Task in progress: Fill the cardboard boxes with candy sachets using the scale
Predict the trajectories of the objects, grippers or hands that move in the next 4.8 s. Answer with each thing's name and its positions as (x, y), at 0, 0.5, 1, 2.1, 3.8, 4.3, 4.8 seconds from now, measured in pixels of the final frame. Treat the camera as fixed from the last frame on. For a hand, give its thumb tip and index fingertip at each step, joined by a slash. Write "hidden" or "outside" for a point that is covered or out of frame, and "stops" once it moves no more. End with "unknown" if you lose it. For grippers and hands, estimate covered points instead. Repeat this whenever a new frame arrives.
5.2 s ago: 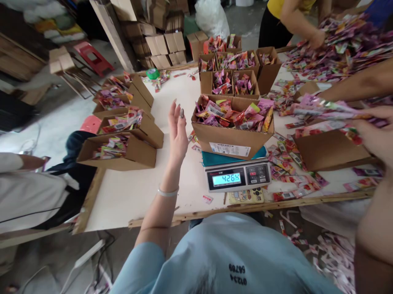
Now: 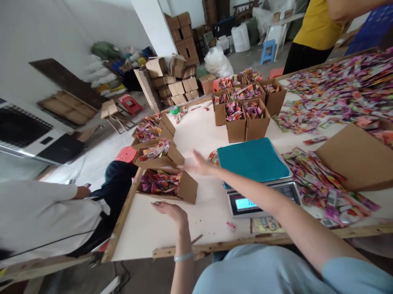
open cardboard box of sachets: (167, 185) (167, 185) (167, 185) (167, 185) (150, 163) stops
open cardboard box of sachets: (236, 123) (236, 123) (235, 132) (243, 145) stops
left hand: (158, 202)/(147, 201) (203, 137)/(205, 138) (220, 155)/(225, 158) (213, 156)/(192, 141) (162, 157)/(139, 152) (167, 155)/(143, 151) (177, 168)/(154, 163)

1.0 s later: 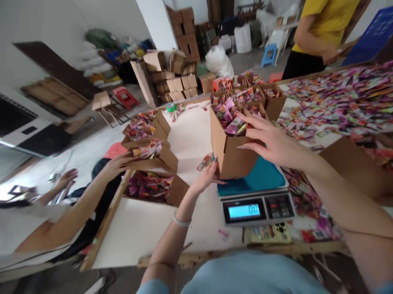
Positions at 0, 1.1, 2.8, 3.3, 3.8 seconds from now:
open cardboard box of sachets: (155, 188) (155, 188) (140, 164) stops
open cardboard box of sachets: (233, 140) (240, 152) stops
left hand: (216, 161)/(221, 164) (208, 163)/(186, 146) (153, 158)/(128, 152) (159, 158)/(132, 151) (169, 172)/(144, 165)
right hand: (241, 143)/(247, 147) (284, 154)/(285, 127) (337, 126)/(358, 121) (326, 147)/(324, 138) (306, 180)/(306, 174)

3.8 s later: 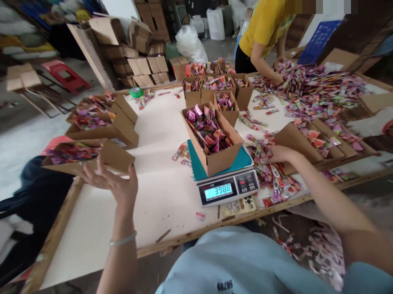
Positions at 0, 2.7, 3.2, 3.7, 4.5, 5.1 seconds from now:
open cardboard box of sachets: (299, 146) (309, 149) (323, 155) (220, 141) (207, 145) (207, 145)
left hand: (136, 165)/(100, 159) (226, 138)/(223, 125) (293, 127)/(285, 133) (179, 151)/(180, 147) (153, 173)/(150, 168) (175, 154)/(173, 131)
right hand: (266, 161)/(266, 155) (315, 169)/(313, 174) (325, 186)/(327, 192) (240, 144)/(242, 141) (281, 144)/(287, 134) (209, 147)/(197, 136)

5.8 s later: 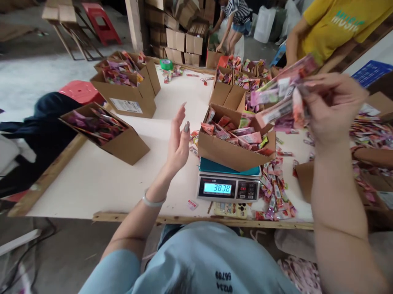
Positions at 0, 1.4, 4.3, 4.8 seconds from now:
open cardboard box of sachets: (308, 180) (308, 180) (329, 195) (270, 148)
bunch of candy sachets: (284, 96) (329, 139) hidden hidden
left hand: (185, 133)/(186, 108) (175, 132)/(174, 111) unknown
right hand: (293, 95)/(297, 92) (344, 125)/(340, 129) (335, 223)/(337, 227) (272, 161)/(277, 161)

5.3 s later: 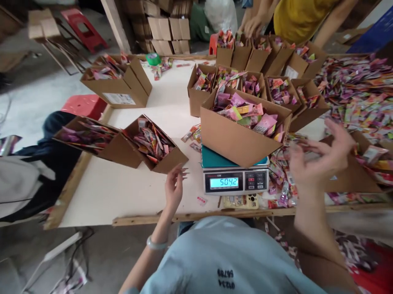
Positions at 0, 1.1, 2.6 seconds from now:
left hand: (181, 172)/(181, 165) (202, 99)/(196, 77) (198, 107)/(192, 76)

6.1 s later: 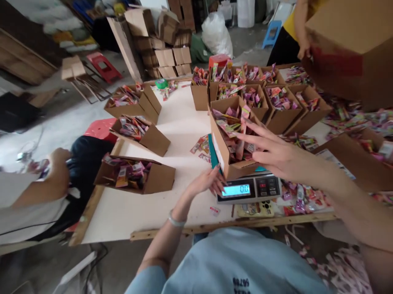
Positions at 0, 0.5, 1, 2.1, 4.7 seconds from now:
open cardboard box of sachets: (236, 139) (244, 138) stops
open cardboard box of sachets: (224, 92) (224, 92) (224, 92) (224, 92) (219, 103)
left hand: (223, 160)/(221, 180) (192, 120)/(189, 115) (211, 121)/(200, 108) (205, 137)/(193, 122) (212, 107)/(214, 109)
right hand: (257, 159)/(257, 172) (306, 156)/(311, 143) (310, 153)/(323, 135) (310, 126)/(311, 136) (222, 95)/(224, 96)

